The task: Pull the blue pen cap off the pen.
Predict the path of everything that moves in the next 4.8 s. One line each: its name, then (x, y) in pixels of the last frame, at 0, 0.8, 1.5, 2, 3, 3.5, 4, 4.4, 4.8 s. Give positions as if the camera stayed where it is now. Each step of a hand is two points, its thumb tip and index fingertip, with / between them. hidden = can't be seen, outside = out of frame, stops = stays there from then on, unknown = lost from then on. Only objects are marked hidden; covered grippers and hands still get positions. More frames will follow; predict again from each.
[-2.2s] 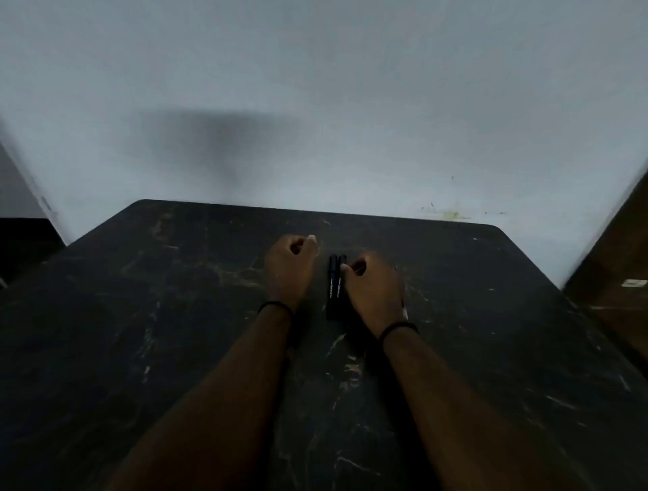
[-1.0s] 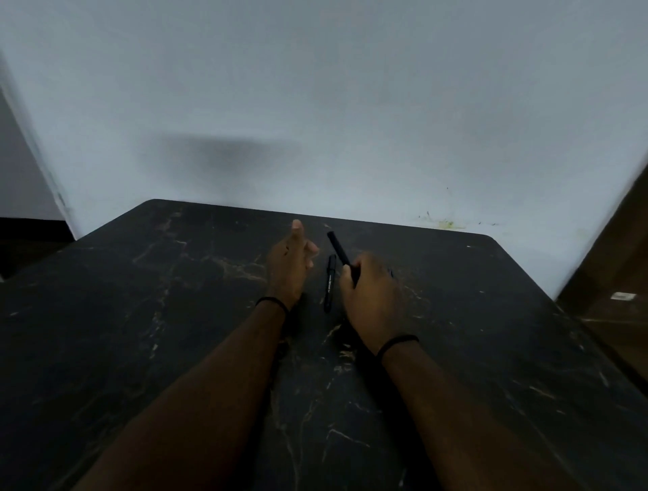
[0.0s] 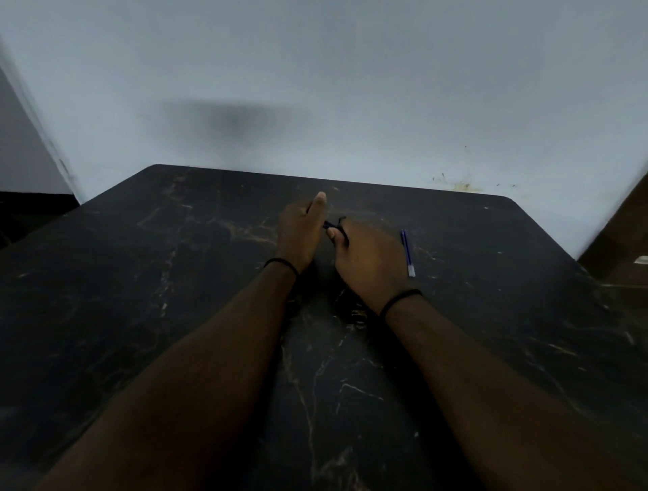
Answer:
black pen with blue tip: (339, 232) (365, 230) (370, 206) (346, 226) (343, 226) (348, 231) stops
black pen cap: (317, 218) (290, 224) hidden hidden hidden hidden hidden hidden hidden
blue-tipped pen grip section: hidden (350, 220) (362, 186) (336, 203) (330, 204) (333, 207) (335, 210) stops
left hand: (320, 195)/(312, 224) (283, 197)/(263, 212) (325, 189)/(336, 194) (335, 202)/(354, 201) (326, 202)/(336, 202) (331, 206)/(340, 208) stops
right hand: (333, 226)/(341, 241) (353, 220)/(368, 246) (370, 209)/(364, 224) (346, 219)/(326, 232) (346, 217)/(338, 230) (353, 218)/(336, 236) (349, 221)/(338, 238) (338, 231)/(347, 230) (341, 232)/(348, 233)

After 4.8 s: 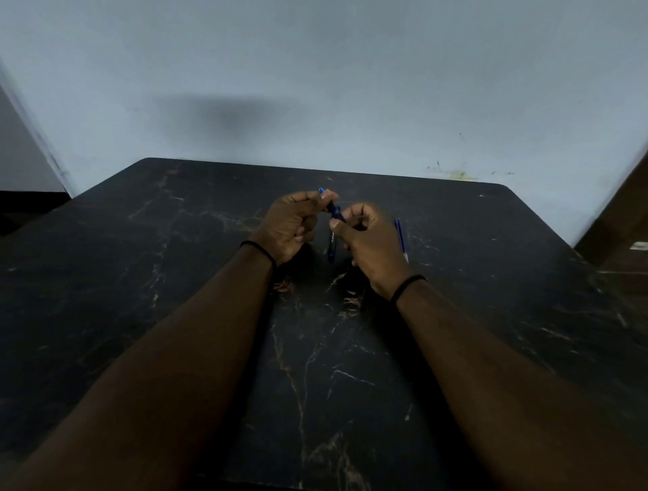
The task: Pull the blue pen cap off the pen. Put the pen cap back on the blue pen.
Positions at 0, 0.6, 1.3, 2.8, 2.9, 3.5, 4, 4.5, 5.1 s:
black pen with blue tip: (342, 220) (357, 222) (362, 220) (375, 208) (369, 206) (341, 195) (338, 193) stops
blue-tipped pen grip section: (327, 199) (325, 198) (291, 205) (325, 249) stops
blue ink refill: hidden hidden (339, 208) (391, 175) (387, 175) (425, 199) (407, 179) (416, 223) (380, 223)
blue ink refill: (403, 240) (403, 240) (403, 240) (403, 240) (403, 240) (403, 240) (403, 240) (403, 240) (379, 247)
blue ink refill: (400, 240) (400, 240) (400, 240) (400, 240) (400, 240) (400, 240) (400, 240) (400, 240) (376, 247)
left hand: (326, 197)/(334, 200) (324, 192)/(327, 201) (296, 188)/(291, 212) (369, 226)/(372, 214) (362, 219)/(359, 225) (344, 204)/(328, 219) (341, 202)/(322, 221) stops
right hand: (334, 220)/(340, 221) (344, 218)/(341, 231) (350, 210)/(355, 229) (387, 181)/(389, 182) (386, 179)/(388, 181) (432, 187)/(449, 168) (409, 189)/(412, 189) (414, 230)/(416, 241) (386, 229)/(390, 226)

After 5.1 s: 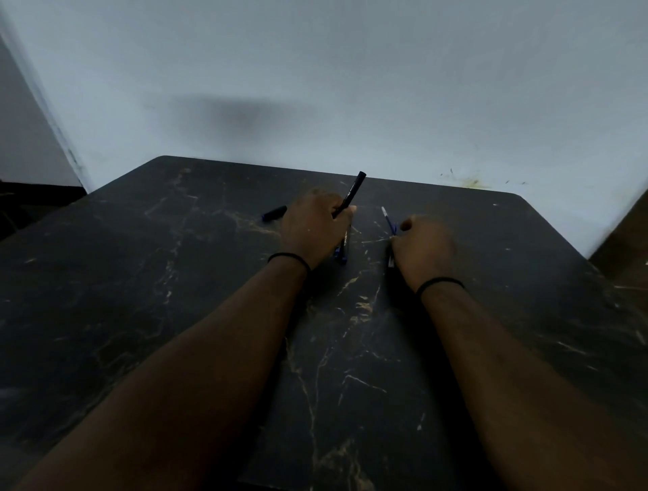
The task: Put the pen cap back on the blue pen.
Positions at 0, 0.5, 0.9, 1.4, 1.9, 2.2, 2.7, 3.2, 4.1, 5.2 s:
black pen with blue tip: (349, 195) (349, 196) (348, 196) (348, 196) (349, 196) (349, 196) (348, 196) (351, 201) (366, 209) (391, 212)
blue ink refill: (393, 229) (390, 225) (412, 234) (410, 230) hidden hidden hidden hidden hidden hidden
blue ink refill: (393, 253) (388, 252) (390, 244) (390, 244) (390, 246) (380, 241) (386, 212) (445, 177) (409, 176) (399, 182)
blue ink refill: (390, 253) (384, 252) (386, 244) (386, 244) (387, 246) (377, 240) stops
left hand: (351, 204)/(334, 223) (352, 205)/(336, 223) (350, 205)/(334, 225) (349, 206)/(334, 225) (351, 206)/(334, 224) (350, 205)/(331, 225) (351, 206)/(333, 224) (351, 209)/(336, 221) (371, 217)/(366, 214) (328, 214)/(301, 232)
right hand: (399, 235)/(403, 232) (393, 228)/(396, 225) (416, 242)/(420, 246) (412, 227)/(417, 231) (391, 224)/(402, 243) (387, 239)/(397, 242) (386, 216)/(392, 236) (417, 182)/(426, 182) (377, 194)/(378, 193) (388, 195)/(390, 202)

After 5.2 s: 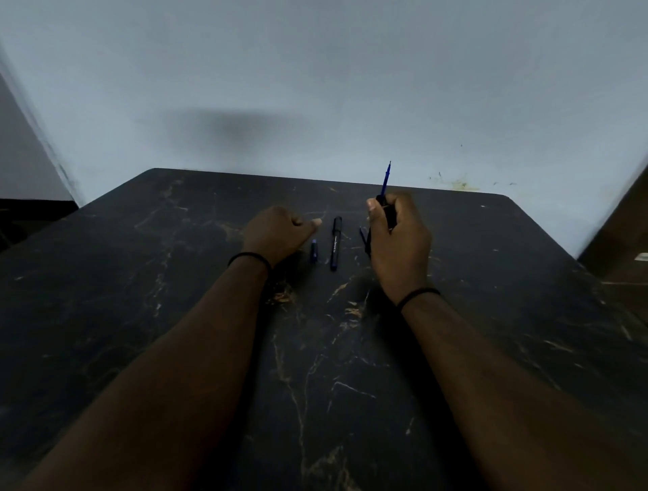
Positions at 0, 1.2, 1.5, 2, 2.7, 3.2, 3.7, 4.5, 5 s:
black pen with blue tip: (377, 218) (361, 233) (361, 232) (353, 228) (353, 227) (352, 228) (351, 227) (346, 230) (347, 232)
blue-tipped pen grip section: (314, 250) (311, 206) (312, 206) (329, 214) (324, 210) stops
blue ink refill: (384, 187) (337, 220) (337, 219) hidden hidden hidden hidden hidden hidden
left hand: (317, 221)/(290, 240) (301, 200)/(313, 204) (303, 200)/(316, 206) (324, 202)/(326, 214) (325, 206)/(329, 214) stops
right hand: (373, 201)/(376, 208) (347, 225)/(347, 233) (347, 225)/(350, 230) (344, 229)/(350, 223) (348, 233)/(354, 224) (345, 231)/(355, 230) (351, 223)/(356, 241) (352, 217)/(356, 236) (339, 236)/(352, 234)

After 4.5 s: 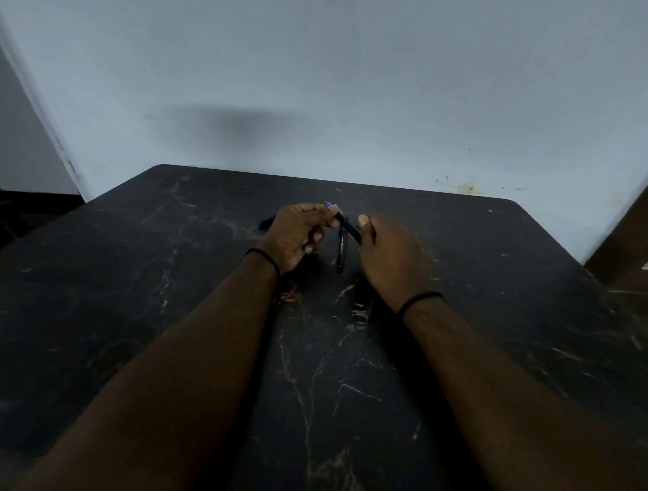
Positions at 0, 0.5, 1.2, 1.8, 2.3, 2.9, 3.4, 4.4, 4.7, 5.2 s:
black pen cap: (266, 224) (266, 224) (266, 224) (266, 224) (286, 222) (317, 209) (326, 215) (328, 215) (332, 216) (335, 220)
left hand: (332, 210)/(338, 216) (332, 209)/(339, 216) (333, 211)/(337, 218) (321, 191)/(323, 214) (277, 223)/(262, 221) (305, 215)/(311, 209) (314, 219)/(320, 212) (321, 199)/(332, 209) (326, 206)/(331, 216) (326, 219)/(334, 212)
right hand: (361, 219)/(364, 238) (347, 237)/(360, 235) (348, 239)/(357, 242) (352, 226)/(353, 247) (358, 223)/(359, 240) (364, 228)/(362, 235) (368, 231)/(366, 239) (360, 230)/(360, 227) stops

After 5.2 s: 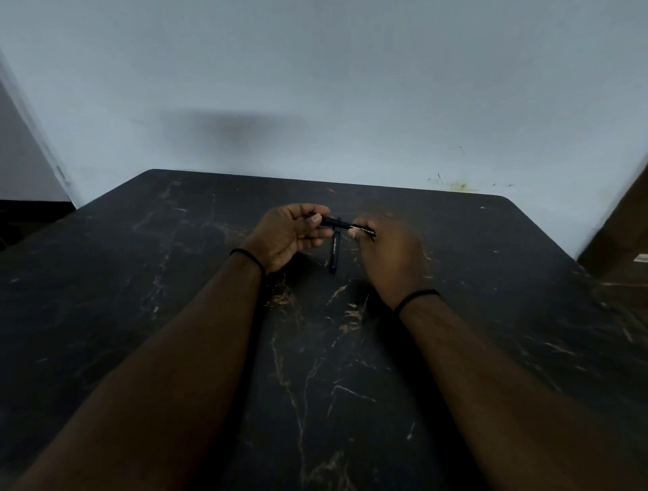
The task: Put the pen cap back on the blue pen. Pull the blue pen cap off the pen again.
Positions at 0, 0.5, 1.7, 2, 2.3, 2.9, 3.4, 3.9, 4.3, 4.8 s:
black pen with blue tip: (346, 225) (347, 225) (357, 229) (337, 244) (335, 244) (331, 233) (332, 252) stops
black pen with blue tip: (334, 249) (334, 249) (308, 211) (297, 204) (297, 204) (299, 199) (362, 211) (342, 221) (337, 222) (355, 223)
black pen cap: (326, 221) (327, 220) (347, 216) (330, 233) (332, 231) (332, 223) hidden hidden hidden (335, 227)
black pen cap: hidden hidden hidden hidden hidden hidden (377, 176) (323, 211) (307, 205) (280, 232)
left hand: (318, 220)/(326, 213) (318, 220)/(325, 215) (311, 217)/(305, 232) (298, 210)/(297, 223) (298, 210)/(297, 224) (300, 203)/(298, 215) (351, 210)/(353, 218) (319, 182)/(320, 220) (304, 186)/(311, 215) (267, 209)/(262, 224)
right hand: (355, 228)/(351, 228) (354, 227)/(352, 232) (360, 230)/(361, 228) (341, 246)/(345, 234) (335, 247)/(342, 233) (334, 222)/(343, 223) (369, 194)/(364, 207) (332, 221)/(339, 217) (323, 217)/(341, 239) (343, 218)/(355, 235)

